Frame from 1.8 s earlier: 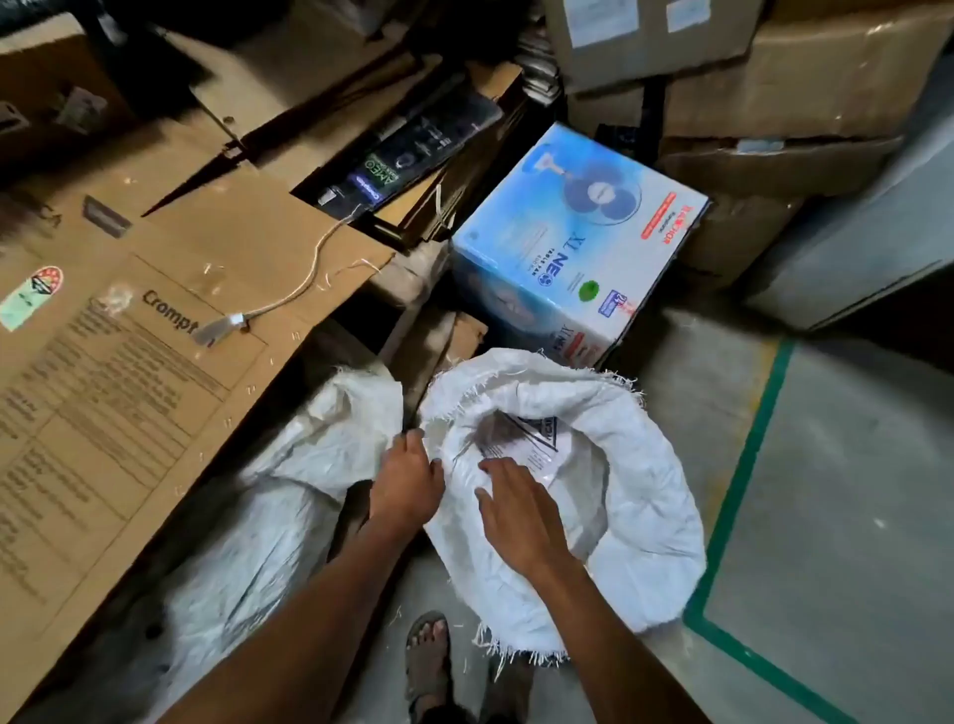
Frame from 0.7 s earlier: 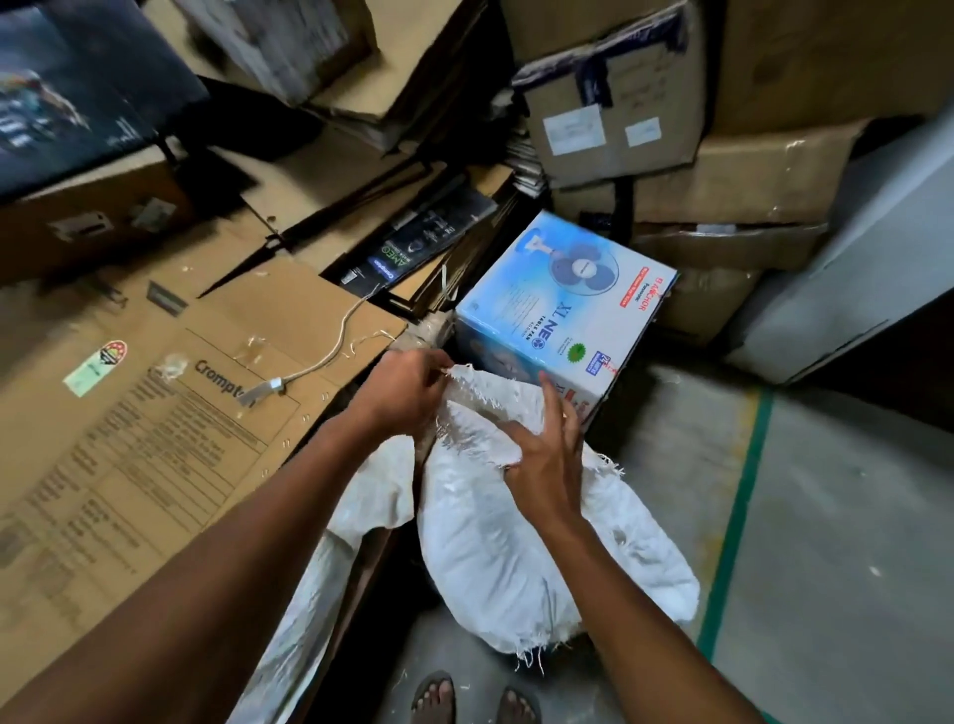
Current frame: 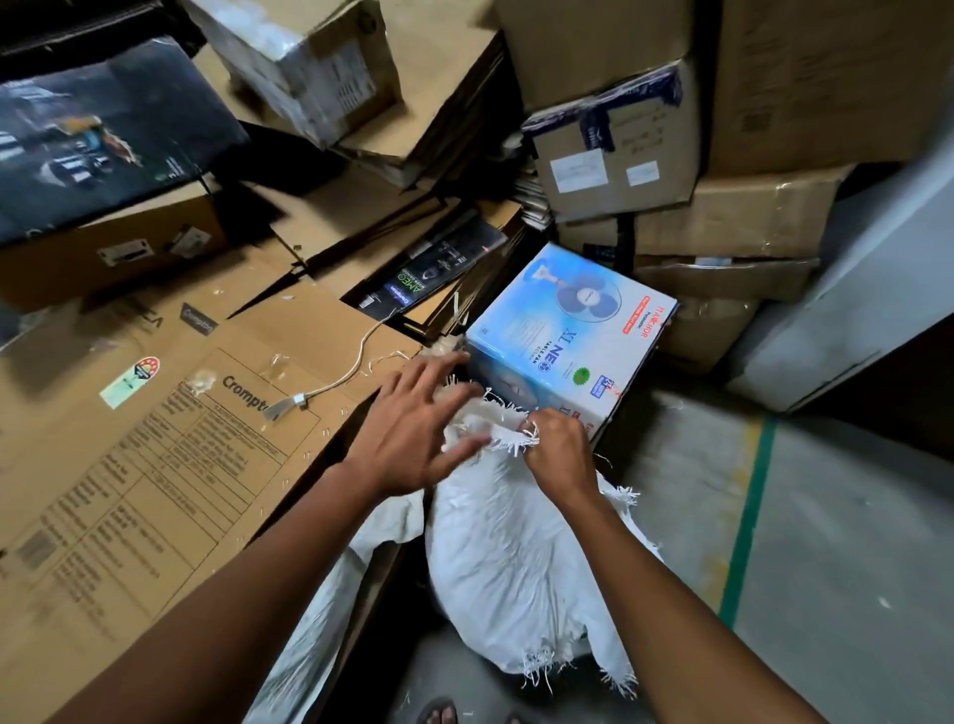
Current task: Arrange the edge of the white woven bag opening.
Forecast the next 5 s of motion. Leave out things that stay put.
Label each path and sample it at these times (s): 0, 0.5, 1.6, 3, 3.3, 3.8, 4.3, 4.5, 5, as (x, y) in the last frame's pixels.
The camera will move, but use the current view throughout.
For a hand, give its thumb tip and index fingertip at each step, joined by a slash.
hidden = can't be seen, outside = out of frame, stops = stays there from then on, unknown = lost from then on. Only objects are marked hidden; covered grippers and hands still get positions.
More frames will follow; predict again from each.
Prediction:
left hand: (483, 432)/(476, 393) (434, 426)/(439, 410) (428, 410)/(451, 405) (522, 442)/(513, 430) (508, 438)/(507, 426) (515, 447)/(514, 436) (492, 444)/(509, 422) (486, 437)/(505, 409) (483, 453)/(507, 435)
right hand: (541, 452)/(524, 438) (525, 459)/(514, 438) (558, 432)/(523, 426) (542, 433)/(538, 413) (529, 451)/(535, 447) (534, 463)/(550, 448) (568, 498)/(560, 481) (570, 470)/(566, 469) (572, 454)/(578, 467)

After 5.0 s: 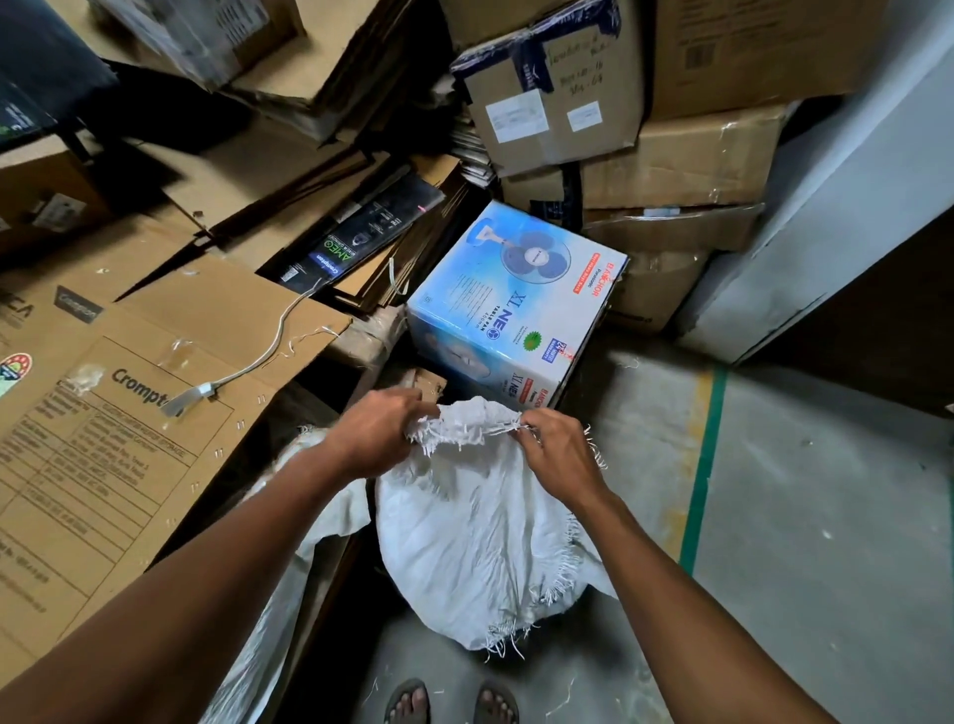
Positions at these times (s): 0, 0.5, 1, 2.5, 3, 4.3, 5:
white woven bag: (480, 525) (497, 533) (504, 536) (497, 539) (503, 528) (512, 515) (525, 508)
left hand: (415, 434)/(442, 412) (488, 492)/(516, 481) (476, 473)/(516, 462) (454, 477)/(461, 472) (450, 443)/(472, 421) (487, 456)/(495, 452) (531, 440)/(546, 436)
right hand: (516, 426)/(523, 440) (505, 434)/(513, 419) (518, 444)/(521, 416) (526, 495)/(530, 484) (558, 463)/(563, 464) (584, 425)/(553, 418) (577, 428)/(578, 406)

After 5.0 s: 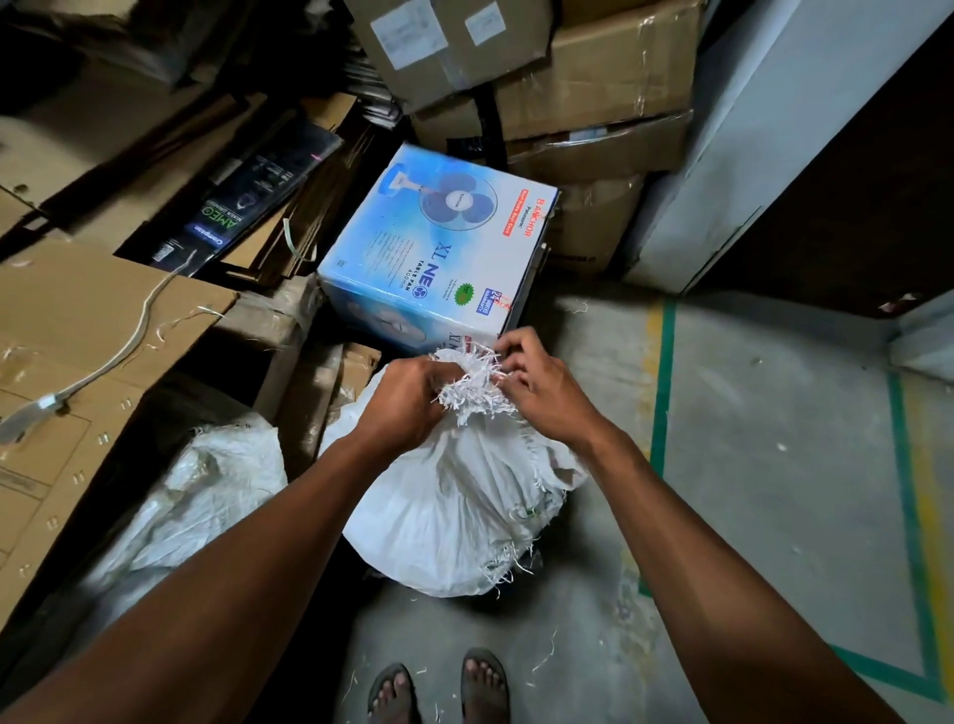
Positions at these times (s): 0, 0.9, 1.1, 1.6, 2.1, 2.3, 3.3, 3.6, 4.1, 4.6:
white woven bag: (452, 481) (455, 489) (454, 492) (475, 485) (478, 492) (481, 494) (475, 501) (477, 502) (479, 501) (461, 503)
left hand: (450, 402)/(466, 394) (449, 404)/(446, 368) (455, 404)/(447, 368) (444, 407)/(434, 371) (428, 408)/(423, 378) (433, 413)/(440, 385) (419, 415)/(422, 383) (428, 416)/(434, 390) (409, 424)/(421, 402) (405, 426)/(423, 392)
right hand: (502, 380)/(499, 354) (541, 489)/(555, 436) (531, 478)/(536, 455) (607, 390)/(624, 397) (649, 461)/(651, 433) (683, 416)/(684, 401) (657, 427)/(669, 420) (690, 414)/(694, 402) (695, 416)/(688, 378) (549, 433)/(510, 371)

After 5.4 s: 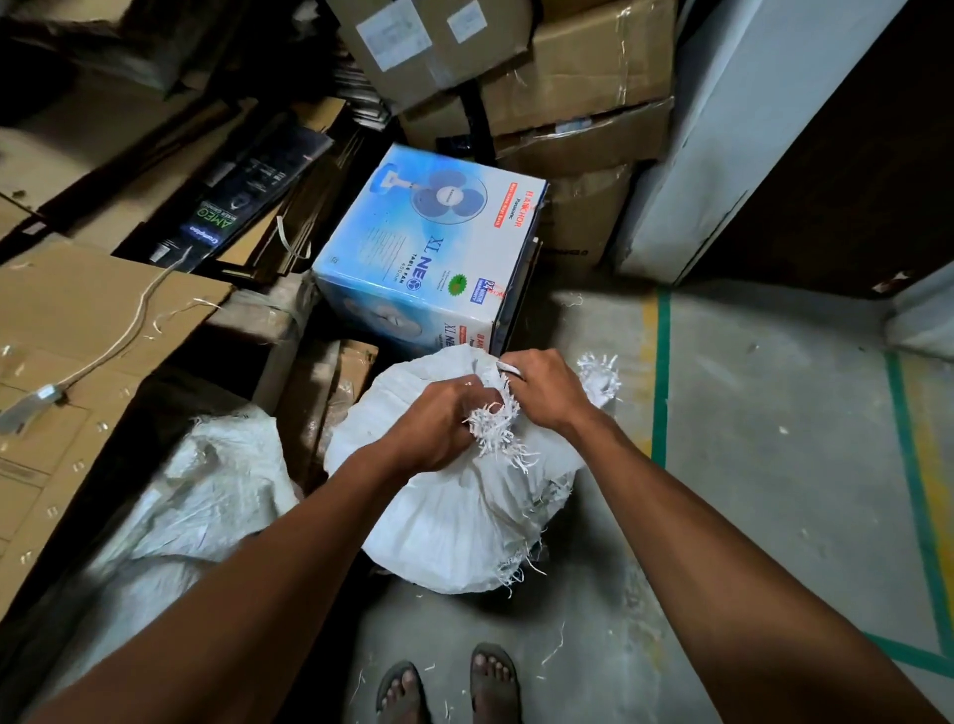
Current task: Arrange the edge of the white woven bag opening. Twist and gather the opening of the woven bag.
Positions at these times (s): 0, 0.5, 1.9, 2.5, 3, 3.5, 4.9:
white woven bag: (459, 478) (462, 470) (460, 474) (447, 481) (440, 481) (439, 482) (456, 469)
left hand: (491, 427)/(498, 423) (496, 396)/(494, 368) (489, 382)/(451, 339) (467, 414)/(459, 346) (452, 376)/(435, 385) (458, 368)/(411, 381) (479, 428)/(448, 364)
right hand: (509, 380)/(502, 390) (498, 381)/(507, 359) (467, 448)/(503, 379) (454, 418)/(442, 396) (413, 419)/(472, 384) (448, 392)/(442, 374) (446, 388)/(431, 372)

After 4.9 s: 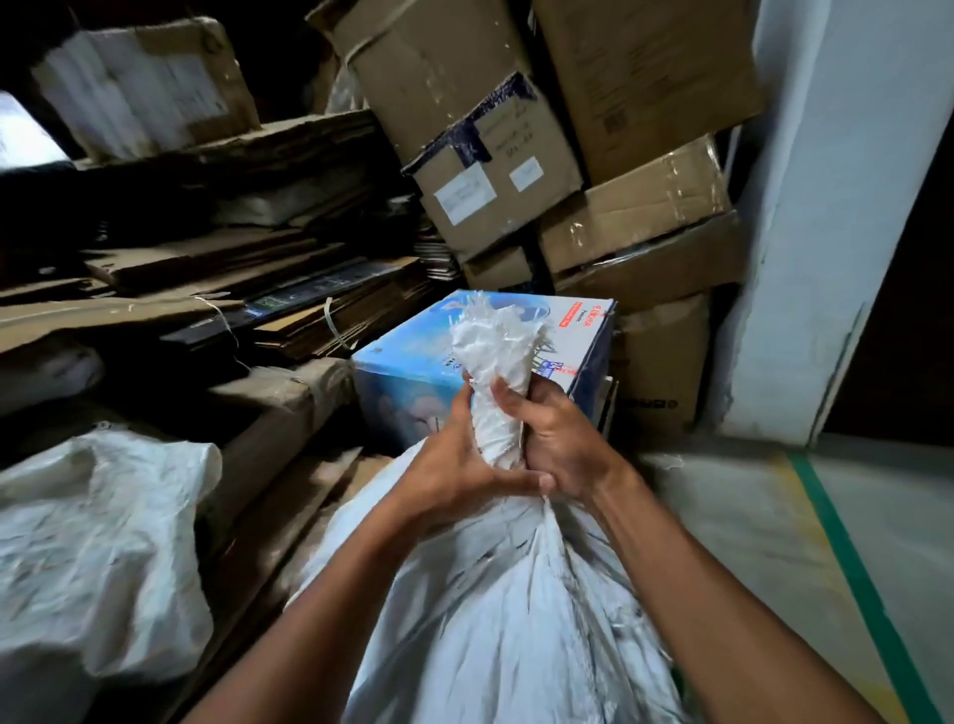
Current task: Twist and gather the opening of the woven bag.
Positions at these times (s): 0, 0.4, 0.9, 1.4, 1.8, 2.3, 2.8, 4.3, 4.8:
white woven bag: (504, 582) (511, 587) (504, 594) (496, 604) (506, 602) (514, 620) (511, 647) (487, 658) (506, 655)
left hand: (547, 486)/(495, 388) (510, 440)/(503, 432) (533, 504)/(504, 425) (507, 507)/(492, 489) (536, 464)/(521, 429) (500, 417)/(489, 412) (501, 457)/(482, 432) (494, 577)/(469, 482) (505, 506)/(488, 504)
right hand: (488, 385)/(467, 378) (447, 421)/(502, 393) (484, 366)/(478, 385) (493, 377)/(463, 424) (502, 355)/(465, 377) (481, 561)/(484, 465) (451, 586)/(473, 513) (480, 401)/(462, 438) (470, 389)/(457, 409)

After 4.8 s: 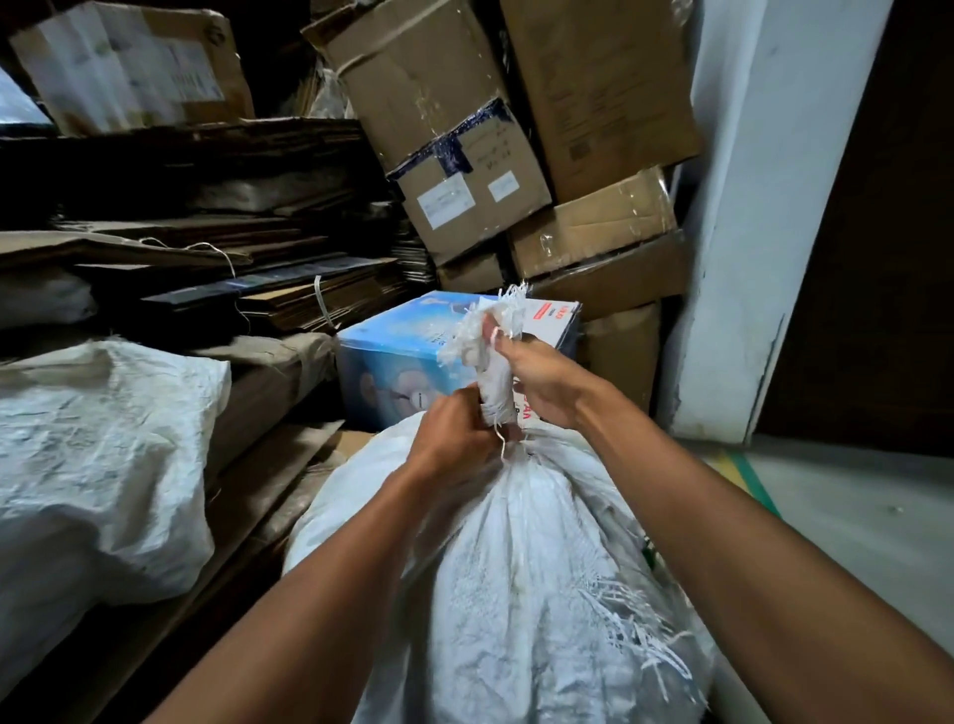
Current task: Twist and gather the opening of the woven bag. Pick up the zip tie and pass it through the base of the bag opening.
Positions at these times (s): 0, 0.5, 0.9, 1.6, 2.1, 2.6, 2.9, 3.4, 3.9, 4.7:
white woven bag: (510, 560) (502, 559) (498, 561) (508, 543) (490, 543) (456, 539) (454, 510) (438, 503) (470, 536) (508, 555)
white zip tie with tag: hidden hidden hidden hidden outside outside outside (40, 230) (90, 209) (501, 226)
left hand: (506, 433)/(491, 427) (495, 416)/(482, 409) (508, 442)/(499, 402) (481, 424)/(481, 387) (397, 408)/(413, 395) (265, 323)/(280, 325) (154, 254)/(165, 258) (3, 214)/outside outside (466, 259)/(464, 270)
right hand: (481, 318)/(463, 345) (482, 343)/(487, 348) (505, 320)/(487, 357) (448, 335)/(461, 309) (504, 372)/(485, 332) (379, 383)/(375, 332) (384, 389)/(383, 336) (398, 401)/(377, 386) (380, 394)/(426, 380) (548, 382)/(516, 357)

